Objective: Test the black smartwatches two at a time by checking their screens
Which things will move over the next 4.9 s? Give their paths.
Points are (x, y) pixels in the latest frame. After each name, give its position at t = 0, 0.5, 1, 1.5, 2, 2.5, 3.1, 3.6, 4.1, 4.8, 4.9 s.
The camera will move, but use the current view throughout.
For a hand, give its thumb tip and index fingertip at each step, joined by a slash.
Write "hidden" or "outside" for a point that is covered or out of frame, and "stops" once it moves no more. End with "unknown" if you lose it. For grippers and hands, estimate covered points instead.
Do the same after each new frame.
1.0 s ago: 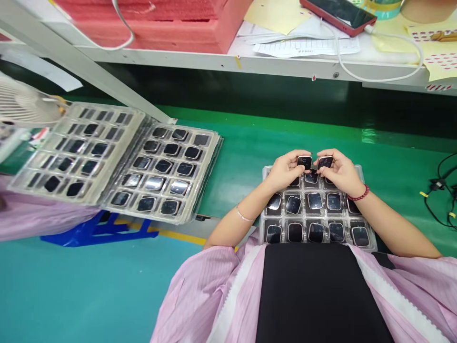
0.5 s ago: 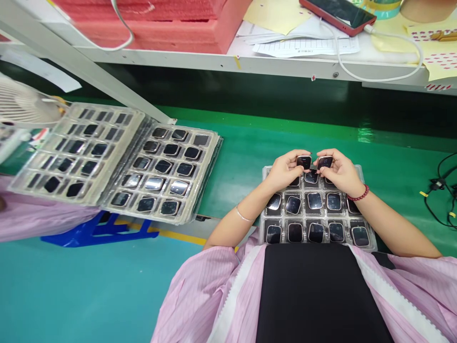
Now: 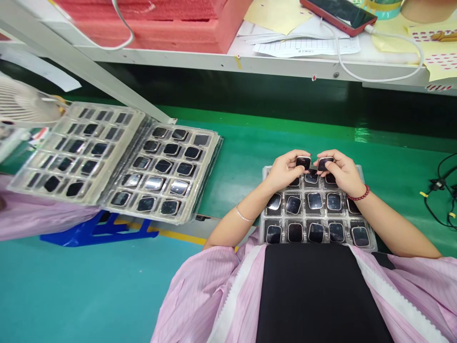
black square smartwatch: (303, 163) (303, 163) (304, 162) (302, 156) (344, 308) (303, 165) (300, 168) (256, 214) (298, 179) (301, 163) (301, 163)
black square smartwatch: (325, 164) (325, 164) (326, 163) (327, 163) (322, 163) (369, 339) (327, 173) outside (366, 181) (325, 164) (325, 164)
left hand: (304, 170)/(310, 157) (303, 170)/(310, 157) (303, 171)/(311, 156) (304, 168)/(304, 145) outside/(375, 330) (307, 175)/(304, 152) (306, 176)/(307, 162) (270, 215)/(284, 163) (288, 203)/(304, 162) (305, 170)/(307, 157) (305, 171)/(308, 156)
right hand: (321, 164)/(317, 158) (319, 166)/(317, 158) (318, 171)/(318, 157) (318, 172)/(318, 158) (330, 156)/(316, 150) unknown

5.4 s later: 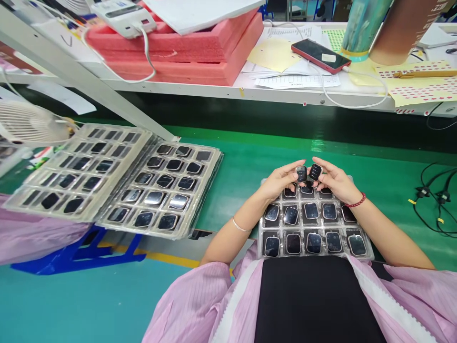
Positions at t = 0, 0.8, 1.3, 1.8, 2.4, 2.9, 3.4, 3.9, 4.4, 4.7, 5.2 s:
black square smartwatch: (301, 173) (303, 177) (304, 178) (296, 178) (215, 150) (201, 155) stops
black square smartwatch: (315, 171) (313, 177) (312, 177) (314, 179) (310, 183) (272, 195) (272, 195) (272, 195) hidden hidden hidden
black square smartwatch: (289, 191) (289, 191) (289, 191) (289, 191) (289, 191) (289, 191) (293, 188) (296, 169) (303, 176) (298, 174) (296, 174)
black square smartwatch: (306, 188) (306, 188) (306, 188) (306, 188) (306, 188) (307, 189) (307, 190) (313, 167) (312, 179) (312, 175) (314, 176)
left hand: (301, 175)/(304, 160) (304, 181)/(304, 166) (304, 181)/(304, 167) (301, 182)/(303, 170) (217, 153)/(219, 149) (242, 163)/(245, 159) (296, 191)/(294, 186) (297, 172)/(301, 159) (300, 178)/(304, 167) stops
right hand: (316, 176)/(310, 160) (313, 184)/(308, 171) (312, 184)/(308, 171) (312, 184)/(305, 171) (308, 178)/(306, 177) (278, 182)/(278, 185) (307, 193)/(311, 187) (316, 169)/(311, 160) (313, 180)/(307, 173) (315, 175)/(307, 168) (312, 176)/(306, 168)

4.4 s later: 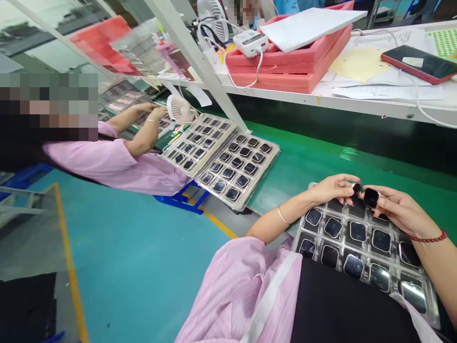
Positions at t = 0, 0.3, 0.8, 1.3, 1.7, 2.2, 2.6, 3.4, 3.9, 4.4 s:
black square smartwatch: (358, 191) (353, 187) (350, 186) (349, 188) (348, 189) (349, 189) (349, 191) (345, 188) stops

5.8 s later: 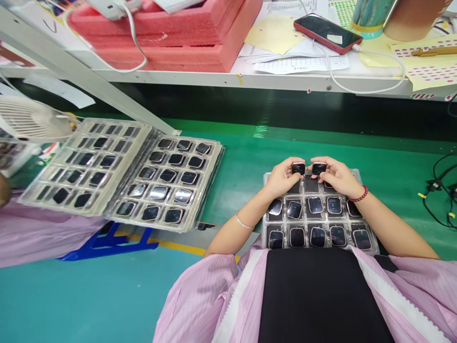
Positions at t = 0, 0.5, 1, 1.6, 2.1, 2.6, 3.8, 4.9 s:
left hand: (302, 175)/(305, 164) (302, 176)/(304, 165) (302, 175)/(303, 163) (299, 177)/(303, 156) (302, 175)/(303, 156) (305, 173)/(304, 154) (303, 166)/(306, 166) (305, 177)/(307, 163)

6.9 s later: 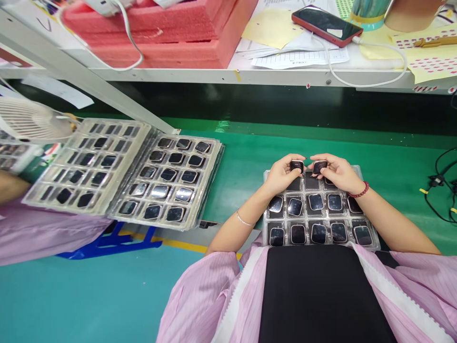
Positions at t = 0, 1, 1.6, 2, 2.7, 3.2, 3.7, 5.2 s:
black square smartwatch: (296, 167) (292, 154) (301, 165) (301, 166) (301, 166) (300, 168) (300, 168) (296, 163)
black square smartwatch: (320, 167) (331, 154) (323, 164) (323, 165) (322, 166) (322, 167) (323, 167) (366, 321)
left hand: (302, 172)/(305, 160) (286, 146)/(304, 158) (304, 173)/(307, 157) (304, 172)/(308, 158) (304, 175)/(308, 160) (307, 172)/(307, 164) (302, 172)/(307, 160) (298, 171)/(300, 152)
right hand: (317, 172)/(309, 160) (339, 143)/(317, 159) (316, 173)/(314, 159) stops

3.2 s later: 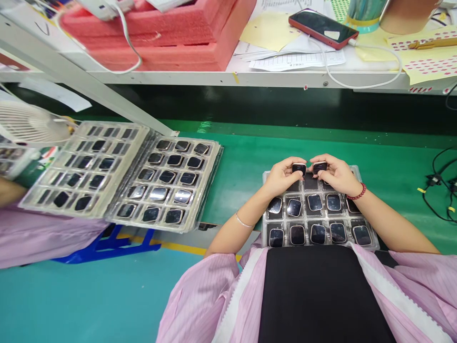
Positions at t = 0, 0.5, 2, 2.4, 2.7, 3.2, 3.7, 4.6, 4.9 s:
black square smartwatch: (298, 169) (299, 168) (295, 164) (293, 167) (297, 168) (257, 204) (279, 181) (297, 162) (301, 158)
black square smartwatch: (320, 168) (321, 167) (362, 317) (335, 255) (327, 175) (409, 205) (356, 182) (319, 167) (318, 162)
left hand: (305, 173)/(305, 165) (301, 173)/(306, 161) (296, 172)/(298, 153) (300, 172)/(296, 159) (304, 179)/(304, 161) (269, 211)/(288, 166) unknown

